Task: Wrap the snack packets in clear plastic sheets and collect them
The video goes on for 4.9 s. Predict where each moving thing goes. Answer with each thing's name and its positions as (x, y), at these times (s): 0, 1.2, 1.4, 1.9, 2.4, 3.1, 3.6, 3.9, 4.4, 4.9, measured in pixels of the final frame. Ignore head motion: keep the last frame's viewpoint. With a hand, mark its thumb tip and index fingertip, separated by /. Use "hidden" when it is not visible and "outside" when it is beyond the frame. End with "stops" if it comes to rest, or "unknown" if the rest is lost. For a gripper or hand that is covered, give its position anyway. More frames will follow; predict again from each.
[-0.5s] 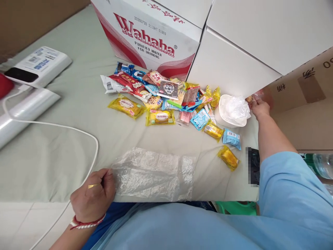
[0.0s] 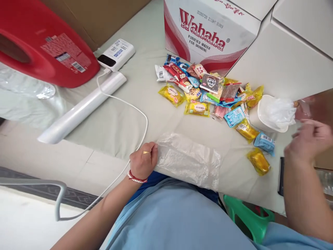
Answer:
clear plastic sheet: (188, 161) (190, 153) (189, 151) (181, 162) (190, 153) (187, 152) stops
red-edged snack packet: (229, 92) (229, 92) (229, 92) (229, 92) (229, 92) (229, 92) (239, 92) (210, 143) (183, 147) (203, 142)
left hand: (155, 146)/(154, 146) (186, 159)/(182, 141) (171, 145)/(174, 146) (147, 152)/(143, 139) (167, 139)/(172, 131) (166, 146)/(171, 132) (166, 146)/(171, 133) unknown

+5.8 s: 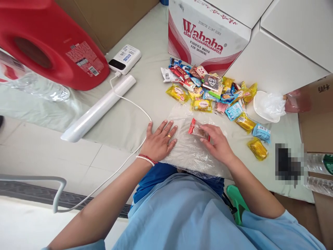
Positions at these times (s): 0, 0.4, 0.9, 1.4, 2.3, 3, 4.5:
clear plastic sheet: (197, 144) (197, 144) (197, 144) (197, 144) (197, 144) (197, 144) (198, 134)
red-edged snack packet: (199, 130) (192, 137) (192, 137) (192, 137) hidden hidden hidden
dark brown and white snack packet: (211, 82) (211, 82) (221, 83) (195, 136) (193, 136) (195, 137) (198, 135)
left hand: (176, 139)/(179, 127) (176, 139)/(178, 127) (176, 140)/(179, 127) (176, 140)/(178, 127) (175, 140)/(179, 126) (157, 157)/(160, 157) (197, 138)/(200, 134)
right hand: (199, 140)/(197, 127) (200, 122)/(198, 111) (221, 82)/(219, 86) (194, 143)/(199, 124) (191, 143)/(192, 126) (211, 173)/(204, 168) (201, 119)/(201, 119)

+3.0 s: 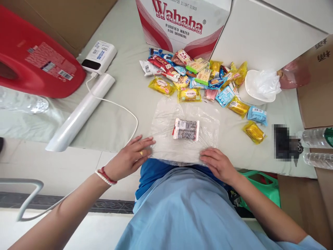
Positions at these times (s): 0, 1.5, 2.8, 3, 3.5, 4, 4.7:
clear plastic sheet: (185, 133) (188, 126) (189, 131) (189, 131) (189, 128) (184, 128) (186, 127)
left hand: (148, 155)/(153, 155) (188, 130)/(191, 126) (192, 133)/(192, 133) (190, 137)/(193, 135) (198, 139)/(200, 130) (183, 139)/(192, 133) (184, 129)/(178, 129)
right hand: (206, 163)/(198, 160) (190, 111)/(189, 110) (192, 146)/(186, 142) (205, 131)/(205, 127) (204, 135)/(202, 135) (185, 126)/(184, 124) (193, 129)/(192, 127)

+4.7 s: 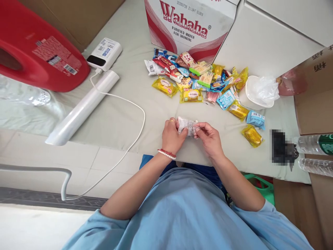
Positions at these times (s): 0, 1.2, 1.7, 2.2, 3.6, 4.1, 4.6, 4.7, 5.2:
clear plastic sheet: (187, 127) hidden hidden (287, 84) stops
dark brown and white snack packet: (187, 127) hidden hidden (287, 84) stops
clear plastic sheet: hidden hidden hidden hidden (184, 140) (190, 138) (192, 139) (192, 137) (194, 143)
left hand: (185, 129)/(179, 129) (166, 142)/(171, 134) (164, 143)/(168, 137) (166, 138)/(171, 135) (186, 141)/(181, 136) (181, 138)/(181, 141) (184, 145)/(178, 146) (178, 143)/(175, 143) (181, 142)/(181, 141)

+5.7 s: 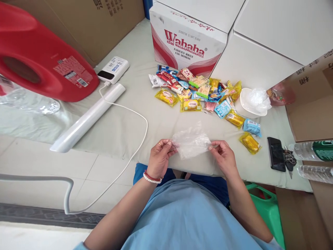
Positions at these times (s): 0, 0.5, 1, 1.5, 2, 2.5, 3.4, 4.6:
clear plastic sheet: (191, 141) (194, 143) (201, 147) (203, 149) (194, 150) (191, 146) (195, 147) (186, 144)
green-edged cracker packet: (203, 90) (203, 90) (203, 90) (203, 90) (203, 90) (203, 90) (203, 90) (194, 131)
left hand: (173, 141)/(171, 143) (181, 149)/(182, 150) (188, 147)/(183, 150) (176, 142)/(170, 149) (167, 140)/(170, 152) (163, 127)/(155, 123) (179, 141)/(179, 131) (175, 136)/(177, 126)
right hand: (210, 146)/(211, 146) (197, 142)/(192, 139) (214, 147)/(210, 147) (230, 156)/(228, 150) (196, 156)/(194, 157) (212, 127)/(215, 131) (219, 138)/(219, 135) (203, 129)/(203, 129)

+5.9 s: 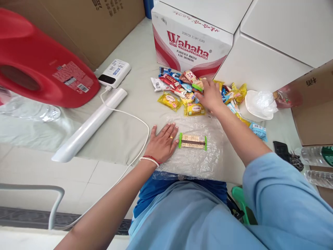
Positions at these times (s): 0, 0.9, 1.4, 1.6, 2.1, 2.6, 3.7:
clear plastic sheet: (191, 149) (191, 149) (191, 149) (191, 149) (191, 149) (191, 149) (195, 140)
green-edged cracker packet: (200, 86) (193, 140) (191, 140) (192, 142) (192, 141) (194, 141) (196, 142)
left hand: (177, 140)/(179, 128) (177, 140)/(178, 128) (177, 140)/(179, 128) (177, 140)/(179, 127) (177, 140)/(179, 128) (178, 140)/(179, 128) (164, 142)/(165, 142)
right hand: (196, 94)/(202, 82) (203, 143)/(207, 130) (190, 148)/(190, 135) (194, 149)/(191, 136) (193, 151)/(192, 135) (193, 149)/(191, 136) (224, 150)/(222, 151)

